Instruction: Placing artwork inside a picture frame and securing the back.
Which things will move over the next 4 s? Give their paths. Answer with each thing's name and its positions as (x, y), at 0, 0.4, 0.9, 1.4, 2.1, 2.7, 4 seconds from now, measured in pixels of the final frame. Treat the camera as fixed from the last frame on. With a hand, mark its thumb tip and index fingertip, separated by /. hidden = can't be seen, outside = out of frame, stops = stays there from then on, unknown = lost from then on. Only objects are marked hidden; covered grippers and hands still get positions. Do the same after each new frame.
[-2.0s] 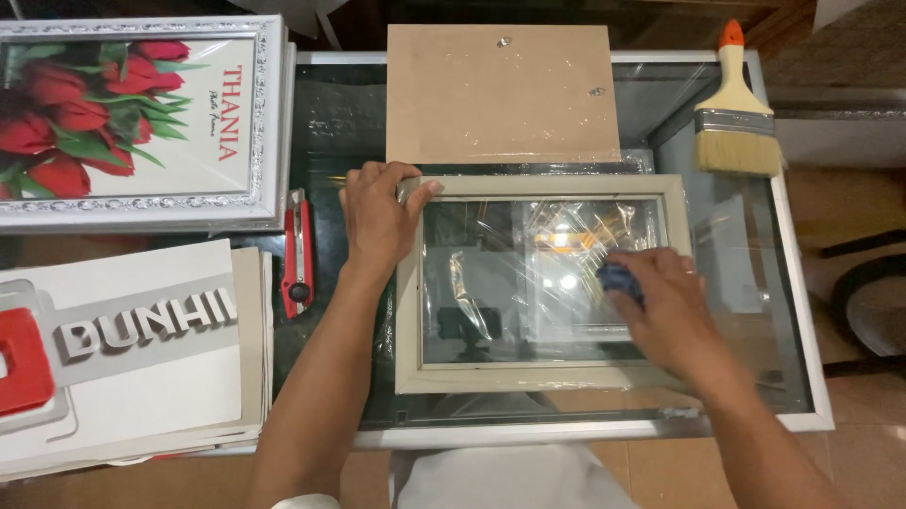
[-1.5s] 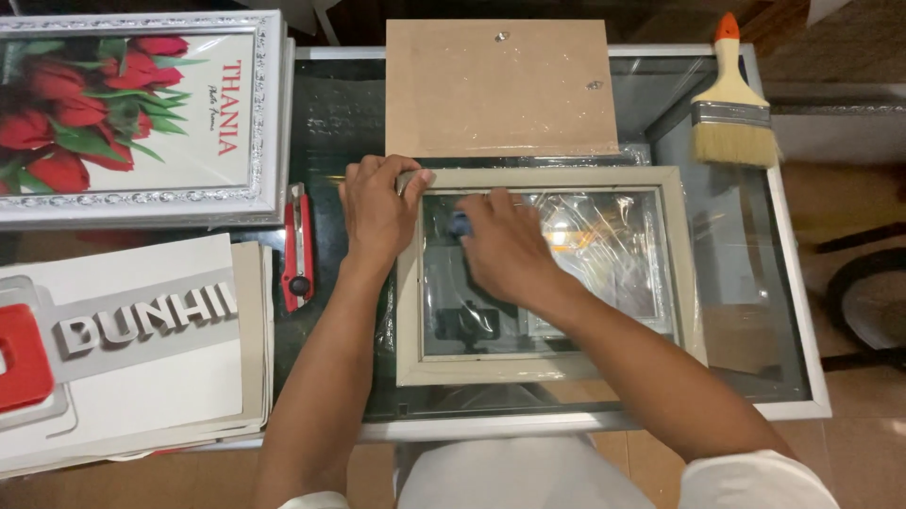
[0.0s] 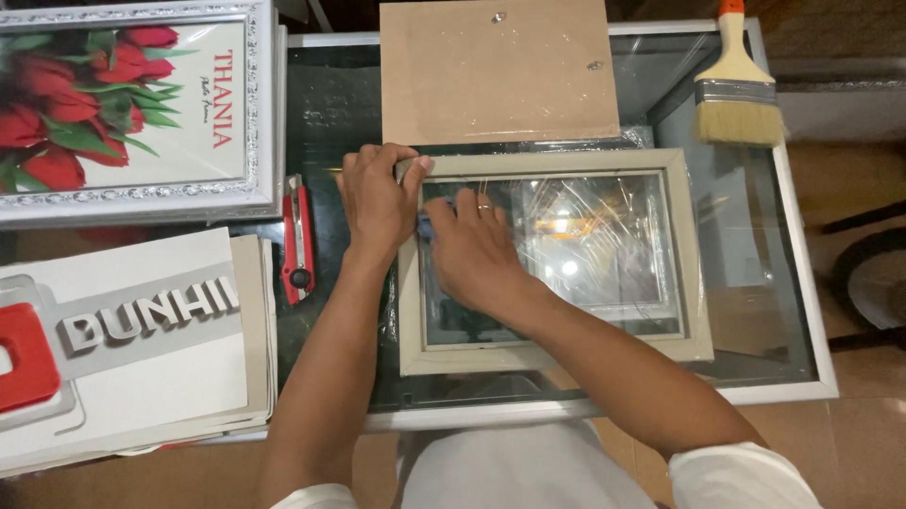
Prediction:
blue cloth: (426, 226) (627, 230) (572, 298) (435, 321) (636, 197) (556, 309) (647, 244)
right hand: (440, 242)/(434, 209) (623, 250)/(631, 218) (577, 321)/(556, 282) (449, 337)/(433, 309) (637, 217)/(625, 186) (576, 331)/(550, 310) (643, 264)/(638, 227)

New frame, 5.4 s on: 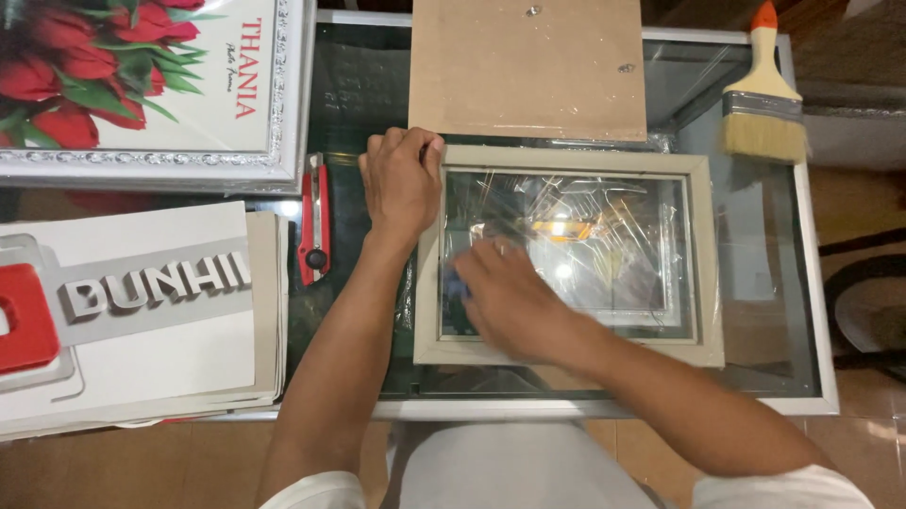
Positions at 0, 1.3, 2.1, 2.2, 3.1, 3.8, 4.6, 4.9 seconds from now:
blue cloth: (457, 283) (591, 292) (616, 245) (527, 252) (672, 223) (673, 222) (619, 240) (561, 224)
right hand: (468, 298)/(457, 276) (595, 319)/(583, 280) (613, 270)/(629, 235) (527, 269)/(541, 233) (668, 240)/(678, 204) (668, 236)/(680, 204) (611, 262)/(621, 220) (557, 243)/(570, 209)

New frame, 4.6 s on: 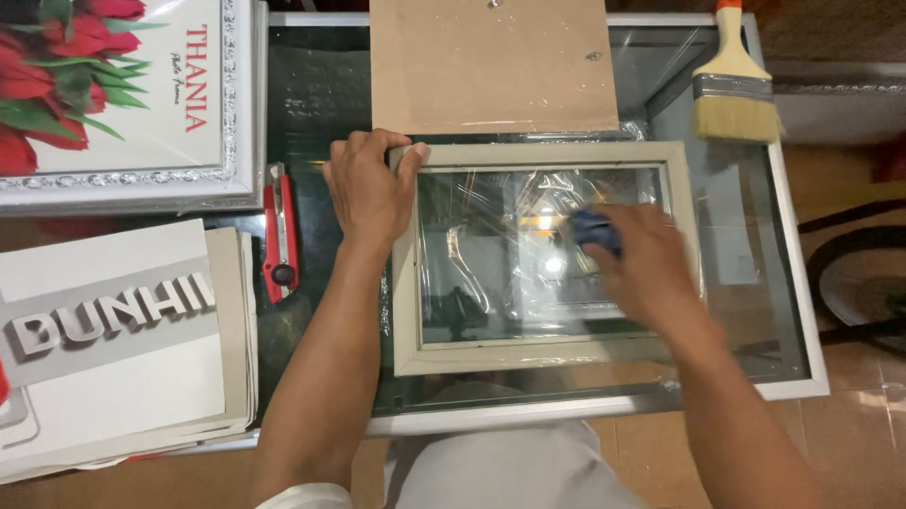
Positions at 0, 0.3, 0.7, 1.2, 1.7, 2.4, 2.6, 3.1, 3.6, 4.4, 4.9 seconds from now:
blue cloth: (595, 230) (536, 218) (576, 210) (423, 211) (648, 196) (636, 236) (569, 236) (625, 277) (426, 310) (603, 277) (417, 189)
left hand: (423, 150)/(408, 150) (421, 149)/(404, 149) (420, 148)/(405, 149) (421, 146)/(405, 146) (417, 149)/(404, 148) (415, 150)/(403, 148) (417, 151)/(403, 151) (418, 152)/(403, 151) (412, 149)/(400, 150) stops
right hand: (587, 253)/(595, 211) (533, 237)/(544, 202) (569, 232)/(577, 190) (435, 232)/(431, 192) (642, 219)/(648, 178) (635, 252)/(632, 215) (573, 257)/(576, 225) (630, 300)/(624, 261) (443, 327)/(422, 296) (607, 288)/(597, 259) (435, 207)/(427, 177)

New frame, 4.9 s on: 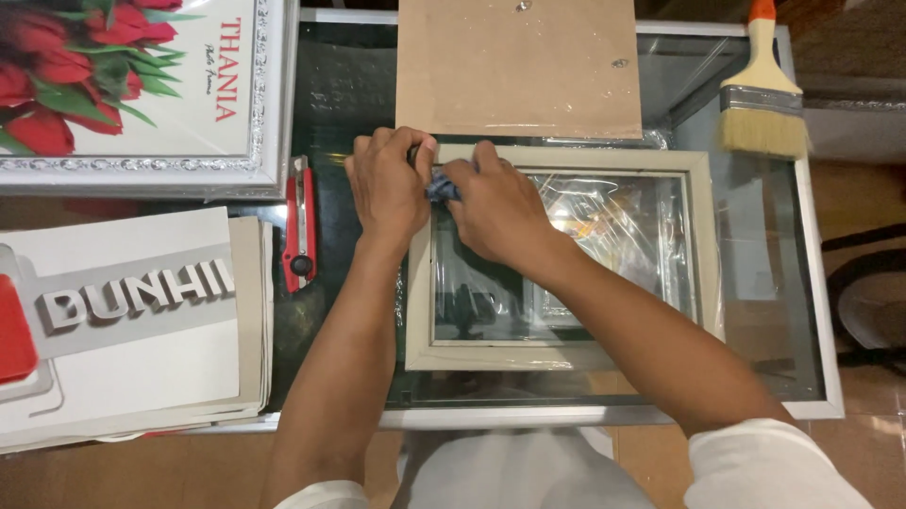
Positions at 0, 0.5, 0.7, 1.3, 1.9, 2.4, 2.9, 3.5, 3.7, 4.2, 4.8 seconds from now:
blue cloth: (442, 185) (457, 309) (445, 198) (671, 248) (461, 292) (510, 265) (669, 240) (683, 202) (608, 196) (455, 299) (556, 197)
right hand: (459, 204)/(452, 174) (483, 325)/(455, 301) (460, 217)/(449, 182) (678, 261)/(665, 230) (475, 322)/(451, 281) (513, 286)/(516, 246) (669, 258)/(677, 224) (664, 220)/(684, 198) (600, 214)/(615, 183) (483, 317)/(453, 290) (565, 210)/(552, 179)

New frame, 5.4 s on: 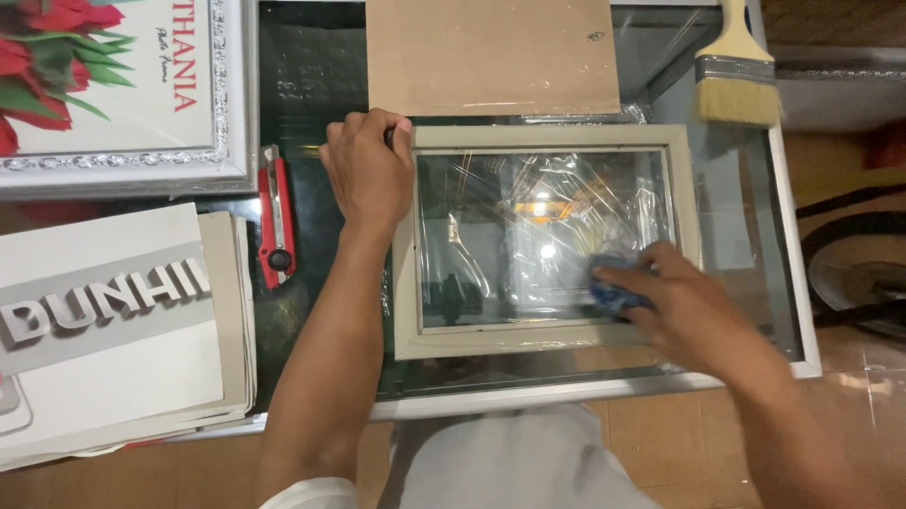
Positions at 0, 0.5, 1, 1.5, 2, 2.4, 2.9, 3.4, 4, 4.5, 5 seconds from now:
blue cloth: (617, 287) (617, 213) (753, 217) stops
paintbrush with orange-tipped handle: (735, 51) (735, 51) (735, 51) (734, 51) (501, 175) (722, 161) (554, 275) (669, 285) (602, 276) (531, 368) (482, 261)
right hand: (641, 305)/(599, 271) (601, 231)/(618, 184) (788, 152)/(840, 122) (694, 81)/(750, 56) (459, 257)/(474, 153) (706, 229)/(710, 173) (548, 330)/(537, 258) (627, 319)/(662, 285) (596, 308)/(629, 303) (552, 383)/(535, 363) (495, 269)/(528, 270)

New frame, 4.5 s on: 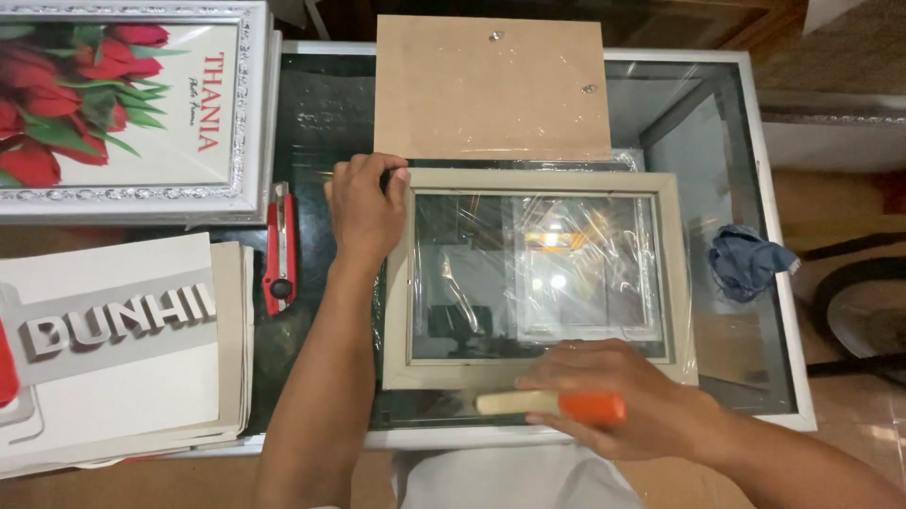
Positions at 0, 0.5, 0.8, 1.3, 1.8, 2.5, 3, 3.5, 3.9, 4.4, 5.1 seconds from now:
paintbrush with orange-tipped handle: (512, 403) (468, 297) (453, 351) (512, 267) (632, 189) (484, 207) (427, 258) (646, 314) (349, 316) (475, 129) (605, 282)
left hand: (404, 174)/(404, 171) (394, 165)/(400, 165) (388, 169)/(386, 149) (523, 272)/(530, 248) (639, 193)/(630, 181) (505, 219)/(491, 201) (437, 270)/(439, 259) (648, 329)/(644, 314) (364, 344)/(353, 292) (472, 153)/(485, 125) (599, 299)/(607, 281)
right hand: (535, 418)/(518, 397) (481, 304)/(515, 305) (467, 354)/(448, 342) (605, 256)/(616, 195) (764, 168)/(698, 129) (711, 169)/(686, 136) (711, 168)/(686, 136) (715, 167)/(683, 138) (710, 167)/(680, 136) (693, 171)/(673, 139) (704, 169)/(680, 141)

